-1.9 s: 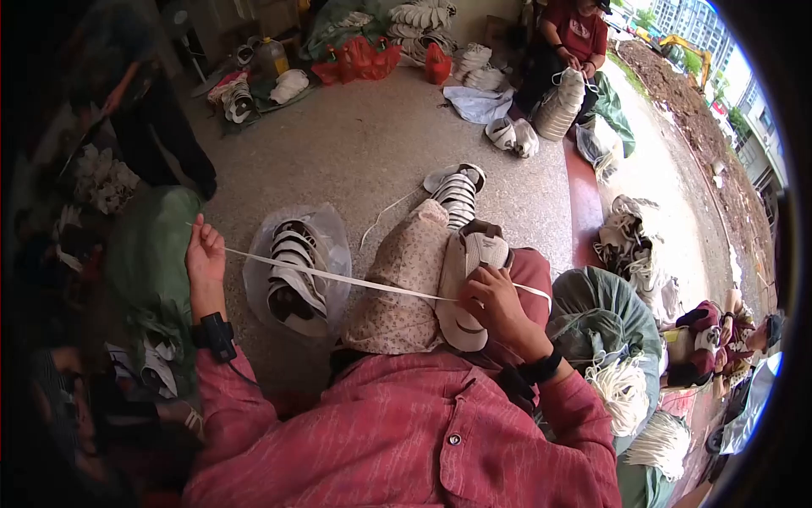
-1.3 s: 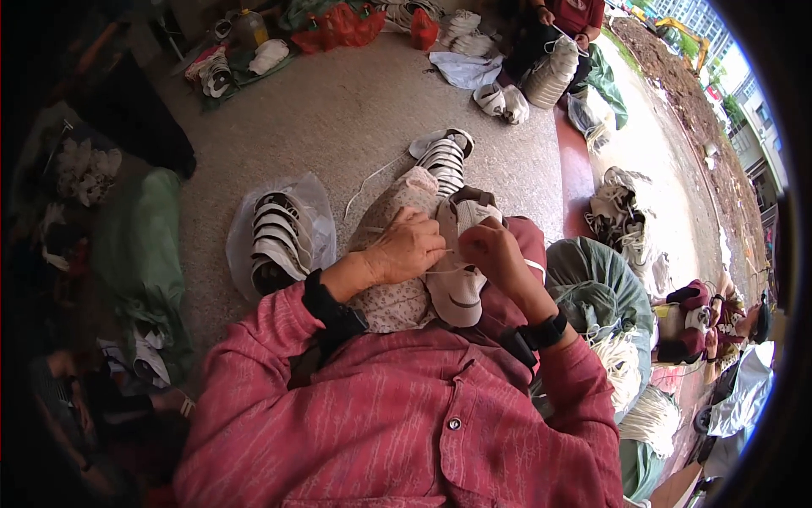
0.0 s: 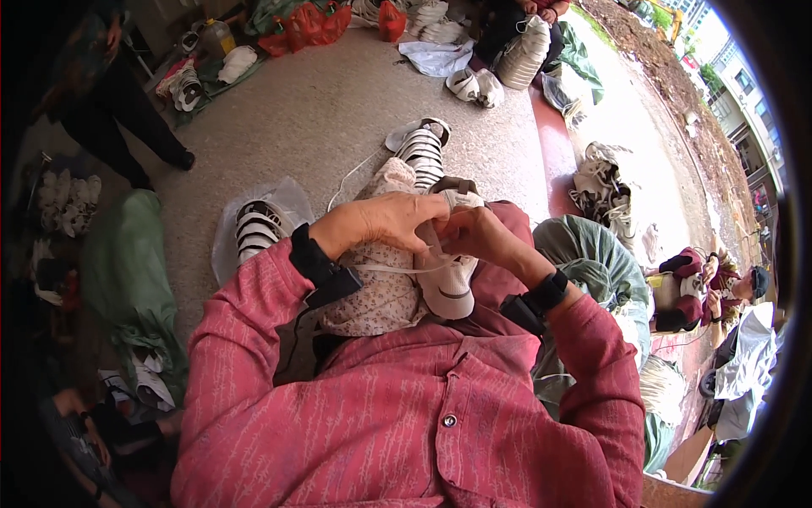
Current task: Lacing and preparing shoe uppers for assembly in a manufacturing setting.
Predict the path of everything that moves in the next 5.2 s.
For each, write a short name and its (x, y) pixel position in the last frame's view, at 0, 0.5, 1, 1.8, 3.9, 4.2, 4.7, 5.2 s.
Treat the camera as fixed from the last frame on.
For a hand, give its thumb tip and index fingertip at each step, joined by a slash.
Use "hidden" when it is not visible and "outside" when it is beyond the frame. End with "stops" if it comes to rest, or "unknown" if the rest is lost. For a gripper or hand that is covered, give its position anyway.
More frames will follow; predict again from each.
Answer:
white shoe upper with brown trim: (448, 262) (456, 249) (449, 255) (446, 251) (484, 272) (476, 255) (445, 248) (439, 246)
flat white shoelace: (419, 269) (439, 258) (454, 252) (441, 254) (523, 221) (498, 249) (446, 245) (441, 243)
left hand: (422, 249)/(439, 222) (441, 257)/(435, 240) (445, 253)/(436, 246) (422, 260)/(422, 253) (461, 204)/(476, 183) (442, 210)/(447, 205) (237, 213)/(250, 211) (228, 225)/(240, 220)
right hand: (450, 248)/(444, 240) (481, 206)/(472, 203) (404, 104)/(392, 62) (463, 238)/(450, 226) (477, 233)/(466, 240) (557, 236)/(532, 233) (620, 259)/(612, 255) (632, 256)/(628, 252)

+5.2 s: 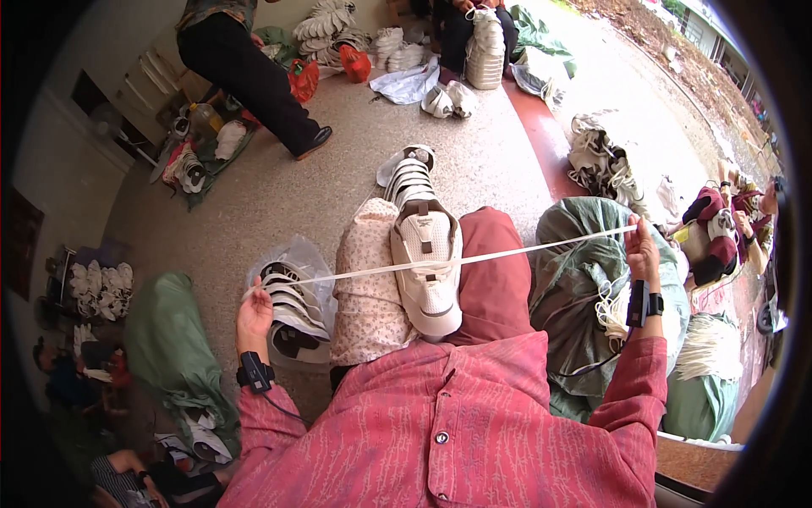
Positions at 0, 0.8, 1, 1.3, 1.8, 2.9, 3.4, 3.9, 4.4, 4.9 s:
white shoe upper with brown trim: (428, 268) (430, 273) (431, 273) (432, 272) (432, 273) (466, 258) (461, 271) (426, 268) (431, 269) (433, 271)
flat white shoelace: (429, 264) (452, 266) (454, 264) (450, 266) (451, 269) (485, 244) (494, 254) (416, 256) (425, 263) (446, 265)
left hand: (246, 289)/(256, 282) (444, 252)/(445, 247) (449, 255)/(448, 249) (446, 256)/(447, 253) (450, 260)/(452, 257) (474, 235)/(473, 232) (480, 242)/(482, 234) (247, 170)/(249, 174) (379, 248)/(371, 230) (435, 247)/(425, 239)
right hand: (639, 219)/(635, 216) (478, 258)/(479, 258) (482, 259)/(480, 256) (473, 264)/(470, 261) (472, 266)/(467, 262) (478, 235)/(471, 220) (483, 216)/(482, 226) (457, 227)/(470, 235) (468, 264)/(469, 257) (470, 259)/(466, 259)

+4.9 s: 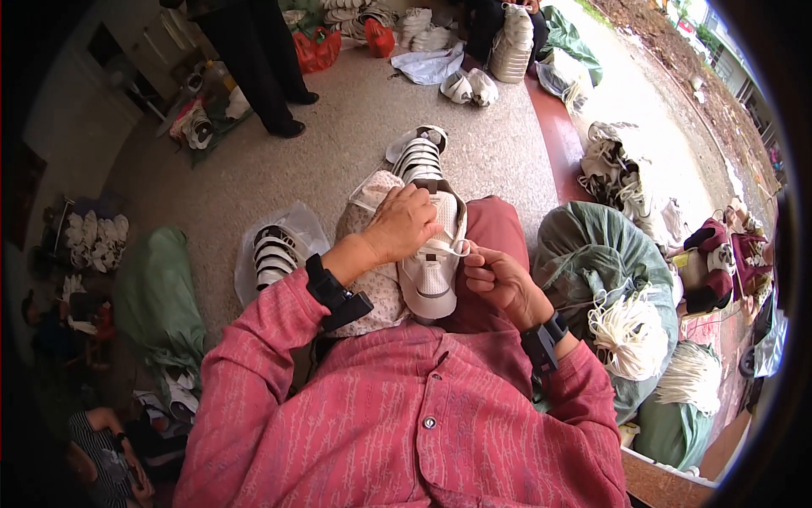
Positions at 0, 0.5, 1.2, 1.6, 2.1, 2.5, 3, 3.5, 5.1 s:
flat white shoelace: (447, 250) (428, 241) (429, 242) (436, 243) (421, 249) (433, 250) (435, 250) (434, 244) (460, 235)
left hand: (438, 231)/(429, 220) (397, 176)/(404, 184) (260, 232)/(264, 233) (192, 244)/(195, 236) (372, 224)/(378, 228) (402, 242)/(400, 244) (408, 244)/(403, 249) (403, 249)/(420, 222) (417, 247)/(427, 232)
right hand: (471, 247)/(467, 247) (473, 250)/(463, 246) (549, 218)/(543, 206) (614, 284)/(615, 285) (421, 258)/(425, 251) (419, 257)/(423, 244) (419, 262)/(424, 247) (439, 232)/(441, 228) (687, 213)/(686, 208)

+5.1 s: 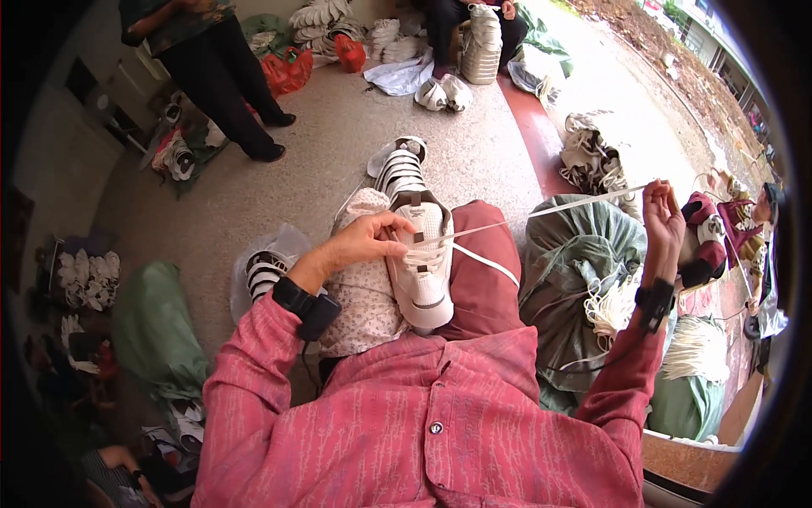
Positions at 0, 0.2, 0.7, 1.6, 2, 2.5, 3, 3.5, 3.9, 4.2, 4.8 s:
flat white shoelace: (447, 241) (434, 249) (427, 258) (468, 244) (421, 260) (418, 262) (421, 260) (420, 260) (421, 259) (413, 247) (409, 248)
left hand: (405, 258)/(413, 243) (406, 228)/(404, 205) (421, 217)/(417, 212) (418, 247)/(434, 216) (416, 243)/(427, 214) (414, 244)/(424, 214) (414, 246)/(423, 217) (414, 246)/(423, 211) (410, 246)/(407, 222) (319, 221)/(308, 227) (352, 269)/(351, 254)
right hand: (669, 189)/(668, 184) (716, 234)/(715, 234) (478, 227)/(483, 233) (653, 237)/(650, 230) (451, 239)/(448, 239) (444, 248)/(442, 242) (437, 240)/(436, 235) (436, 241)/(435, 237) (431, 235)/(430, 227) (438, 214)/(434, 210) (434, 210)/(431, 194)

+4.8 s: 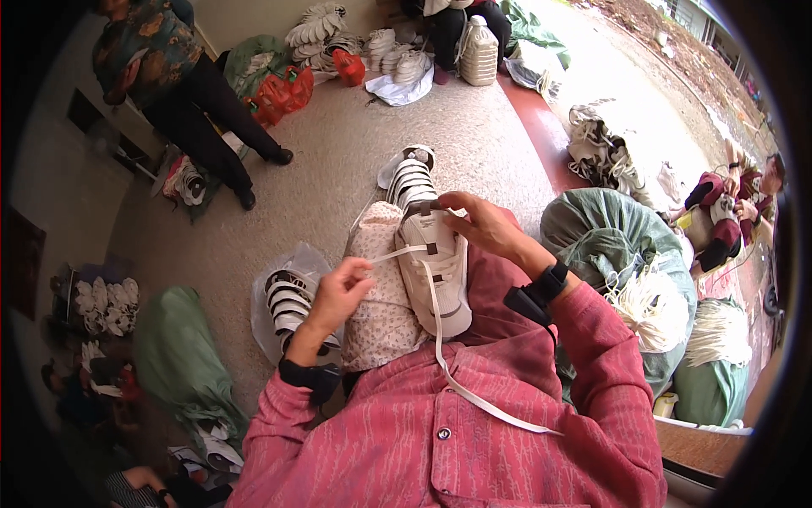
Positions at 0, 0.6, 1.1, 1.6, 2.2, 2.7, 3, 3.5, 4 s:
flat white shoelace: (425, 258) (429, 276) (378, 270) (390, 261) (433, 267) stops
left hand: (370, 282)/(368, 268) (427, 276)/(433, 271) (148, 322)/(163, 311) (327, 250)/(341, 243) (423, 261)/(421, 257) (424, 253)/(419, 251) (425, 254)/(423, 251) (422, 248)/(408, 219) (425, 258)/(429, 226)
right hand: (447, 218)/(442, 203) (431, 242)/(418, 221) (434, 249)/(422, 230) (426, 243)/(420, 231) (431, 234)/(424, 231) (429, 235)/(422, 229) (434, 236)/(425, 227) (444, 253)/(427, 235) (451, 266)/(450, 260)

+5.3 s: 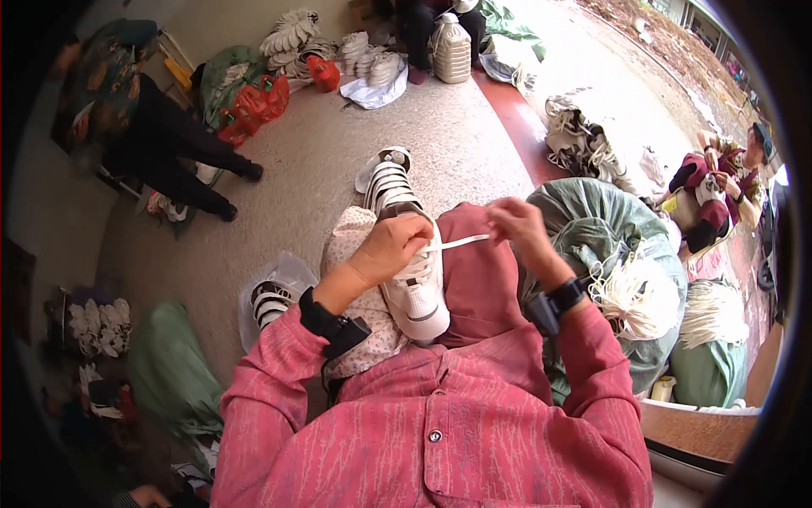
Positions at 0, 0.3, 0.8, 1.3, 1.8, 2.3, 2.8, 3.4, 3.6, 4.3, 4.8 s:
flat white shoelace: (441, 246) (431, 254) (437, 257) (436, 256) (406, 253) (398, 254) (418, 251) (415, 249) (428, 252) stops
left hand: (426, 239)/(428, 232) (423, 244)/(424, 240) (431, 249)/(432, 243) (431, 249)/(432, 243) (368, 199)/(364, 200) (314, 223)/(307, 208) (408, 234)/(405, 220) (368, 240)/(363, 235) (416, 243)/(415, 237) (428, 238)/(422, 234) (415, 231)/(403, 225)
right hand: (503, 207)/(499, 209) (444, 252)/(445, 253) (445, 246)/(452, 256) (455, 242)/(434, 223) (448, 233)/(430, 231) (452, 236)/(449, 232) (452, 243)/(451, 248) (451, 250)/(450, 236) (448, 252)/(445, 243) (447, 248)/(458, 248) (451, 251)/(465, 249)

